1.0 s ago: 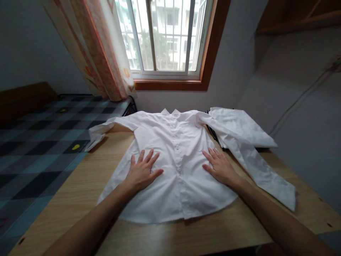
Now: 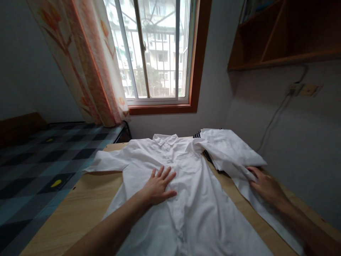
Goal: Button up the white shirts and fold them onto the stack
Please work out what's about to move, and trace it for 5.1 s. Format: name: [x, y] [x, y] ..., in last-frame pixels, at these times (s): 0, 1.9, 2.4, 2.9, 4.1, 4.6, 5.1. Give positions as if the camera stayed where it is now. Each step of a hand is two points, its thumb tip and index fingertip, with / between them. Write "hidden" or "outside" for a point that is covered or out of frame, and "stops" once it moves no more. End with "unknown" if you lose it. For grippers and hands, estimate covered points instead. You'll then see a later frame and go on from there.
white button-up shirt: [173, 183] [178, 187] [176, 185] [174, 184] [178, 192] [179, 194] [176, 193]
left hand: [177, 195]/[176, 174] [200, 153]/[197, 143] [202, 157]/[197, 147] [134, 151]/[133, 145] [129, 193]/[122, 199] [106, 203]/[103, 212] [138, 192]/[140, 175]

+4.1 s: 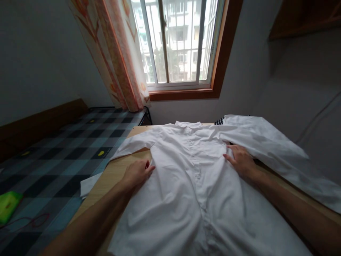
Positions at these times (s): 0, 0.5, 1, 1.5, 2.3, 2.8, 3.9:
white button-up shirt: [196, 171] [197, 172] [195, 171] [193, 167] [199, 157] [202, 162] [197, 164]
left hand: [153, 165]/[148, 169] [136, 170]/[135, 176] [161, 165]/[162, 152] [168, 149]/[165, 140] [149, 133]/[147, 136] [173, 145]/[171, 136] [184, 153]/[184, 145]
right hand: [223, 155]/[225, 149] [226, 153]/[226, 154] [244, 237]/[231, 201] [249, 203]/[258, 210] [245, 119]/[248, 119] [224, 142]/[226, 131] [187, 196]/[181, 168]

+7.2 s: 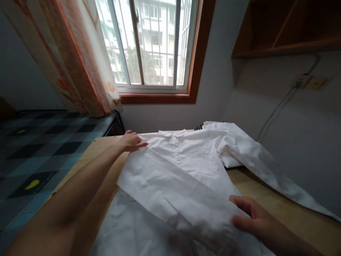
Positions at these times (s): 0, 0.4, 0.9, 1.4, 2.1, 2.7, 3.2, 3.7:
white button-up shirt: [177, 180] [174, 179] [176, 184] [176, 188] [171, 186] [172, 187] [170, 188] [179, 198]
left hand: [148, 145]/[137, 149] [152, 142]/[140, 143] [154, 158]/[150, 147] [152, 154]/[147, 144] [152, 157]/[145, 147] [152, 155]/[146, 145] [151, 155]/[145, 145] [148, 161]/[179, 168]
right hand: [232, 220]/[222, 218] [233, 232]/[228, 236] [236, 236]/[227, 215] [242, 245]/[228, 218] [146, 207]/[145, 176] [222, 255]/[202, 229] [287, 161]/[281, 159] [206, 197]/[199, 189]

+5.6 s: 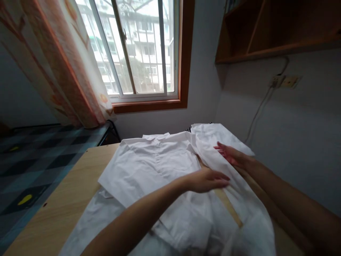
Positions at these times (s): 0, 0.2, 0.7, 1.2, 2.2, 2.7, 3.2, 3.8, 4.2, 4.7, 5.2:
left hand: [228, 183]/[231, 180] [195, 150]/[196, 146] [199, 167]/[200, 152] [201, 165]/[198, 153] [184, 129]/[188, 121] [153, 111]/[155, 106] [129, 129]/[134, 120] [122, 196]/[125, 187] [139, 209]/[144, 186] [139, 210]/[141, 185] [143, 203]/[143, 181]

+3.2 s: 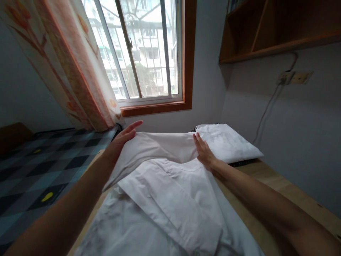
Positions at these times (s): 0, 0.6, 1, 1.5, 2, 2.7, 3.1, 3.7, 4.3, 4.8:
white button-up shirt: [166, 188] [168, 186] [168, 184] [164, 183] [164, 185] [166, 196] [167, 197] [165, 200] [181, 195] [179, 180]
left hand: [138, 131]/[141, 122] [132, 195]/[134, 186] [148, 208]/[152, 186] [148, 208]/[149, 185] [151, 202]/[151, 181] [134, 227]/[141, 199] outside/[108, 240] outside outside/[206, 251] [152, 152]/[149, 146]
right hand: [198, 151]/[195, 134] [196, 154]/[189, 151] [176, 153]/[181, 144] [174, 146]/[179, 139] [161, 175]/[164, 160] outside/[219, 243] outside/[233, 244] outside/[154, 242] [190, 231]/[180, 234] [189, 254]/[183, 255]

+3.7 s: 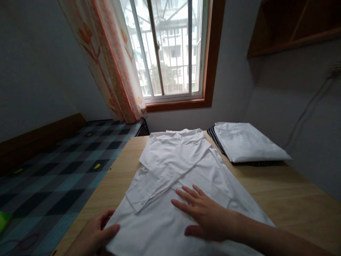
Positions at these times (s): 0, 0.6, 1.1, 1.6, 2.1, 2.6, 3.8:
white button-up shirt: [182, 178] [196, 176] [194, 167] [194, 165] [192, 165] stops
left hand: [123, 222]/[125, 216] [207, 232]/[214, 218] [172, 141]/[169, 136] [176, 145]/[175, 139] [177, 144]/[177, 138] [178, 145]/[177, 139] [177, 146]/[174, 142]
right hand: [188, 239]/[173, 203] [201, 205]/[192, 206] [199, 222]/[194, 221] [181, 192]/[169, 168] [172, 208]/[159, 185] [173, 234]/[160, 233] [173, 130]/[174, 131]

